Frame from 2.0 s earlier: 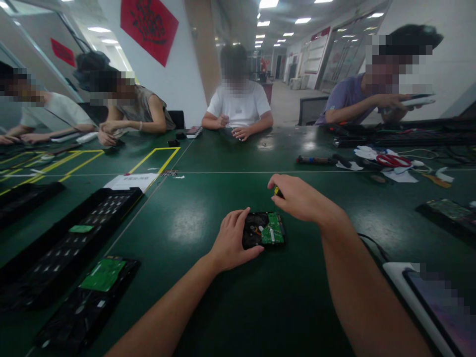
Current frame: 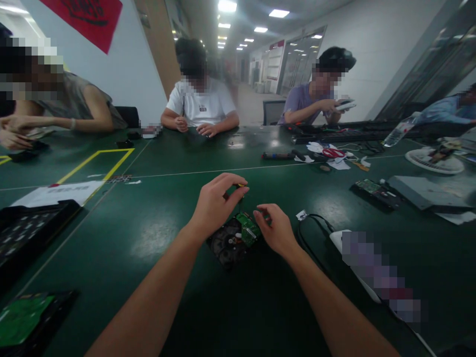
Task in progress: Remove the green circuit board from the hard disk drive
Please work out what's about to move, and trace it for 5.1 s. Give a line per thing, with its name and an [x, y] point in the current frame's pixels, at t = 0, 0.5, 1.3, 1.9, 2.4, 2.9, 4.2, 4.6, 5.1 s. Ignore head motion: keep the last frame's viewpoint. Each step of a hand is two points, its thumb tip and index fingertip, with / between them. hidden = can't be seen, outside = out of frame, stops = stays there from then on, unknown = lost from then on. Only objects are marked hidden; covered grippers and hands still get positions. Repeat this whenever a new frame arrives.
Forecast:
left hand: [246, 188]/[248, 184] [245, 179]/[244, 180] [240, 175]/[243, 177] [235, 174]/[241, 178] [244, 177]/[248, 179] [241, 175]/[244, 181] [241, 176]/[241, 181] stops
right hand: [256, 211]/[255, 208] [253, 214]/[251, 215] [246, 221]/[244, 215] stops

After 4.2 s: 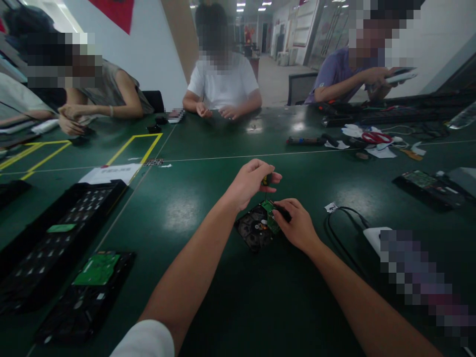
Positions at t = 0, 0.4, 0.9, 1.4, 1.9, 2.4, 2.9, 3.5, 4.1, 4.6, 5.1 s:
left hand: [276, 165]/[275, 170] [275, 166]/[278, 170] [272, 165]/[278, 171] [277, 167]/[280, 172] [275, 168]/[281, 175] [274, 167]/[280, 175] [282, 168]/[280, 178] [269, 161]/[275, 167] [271, 164]/[277, 170] [275, 163]/[281, 171] [286, 166]/[284, 173]

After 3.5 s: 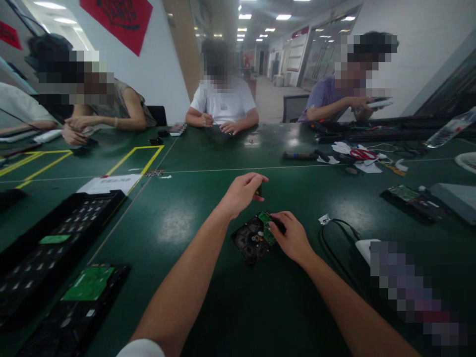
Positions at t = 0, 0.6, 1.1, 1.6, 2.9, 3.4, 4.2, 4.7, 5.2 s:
left hand: [263, 176]/[269, 182] [265, 178]/[271, 184] [269, 178]/[275, 185] [278, 181]/[277, 187] [267, 181]/[270, 184] [270, 181]/[272, 185] [268, 181]/[273, 186] [271, 182]/[272, 188] [270, 181]/[269, 186]

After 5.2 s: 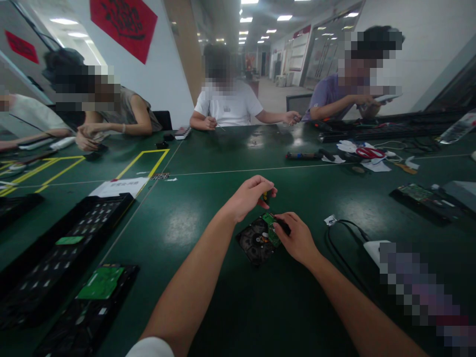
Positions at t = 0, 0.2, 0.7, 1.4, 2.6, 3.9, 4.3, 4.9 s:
left hand: [273, 182]/[272, 187] [273, 183]/[275, 189] [274, 185]/[277, 191] [277, 186]/[278, 192] [276, 182]/[275, 188] [275, 183]/[279, 188] [274, 181]/[279, 185] [279, 180]/[282, 183]

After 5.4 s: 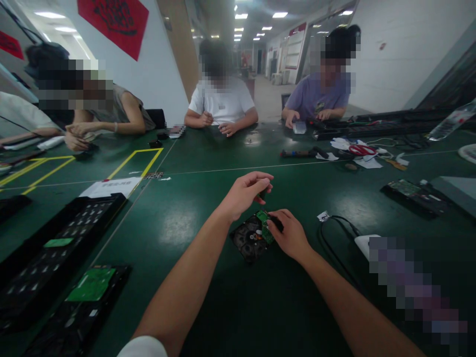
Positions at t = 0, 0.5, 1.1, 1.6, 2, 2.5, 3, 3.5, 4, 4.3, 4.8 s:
right hand: [269, 220]/[267, 214] [270, 220]/[268, 215] [276, 214]/[271, 218] [272, 217]/[269, 217] [270, 221]/[270, 217] stops

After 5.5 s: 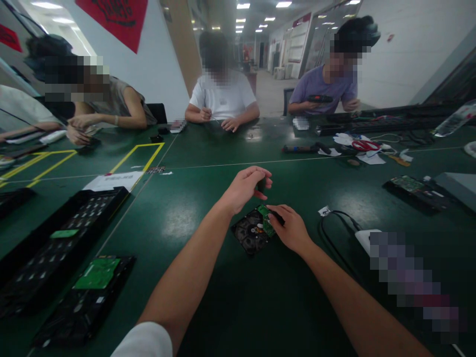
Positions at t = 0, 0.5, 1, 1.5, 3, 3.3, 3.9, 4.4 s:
left hand: [266, 171]/[272, 176] [275, 173]/[276, 180] [269, 173]/[271, 181] [270, 174]/[273, 182] [272, 175]/[276, 183] [272, 177]/[276, 180] [274, 177]/[278, 181] [269, 174]/[272, 180]

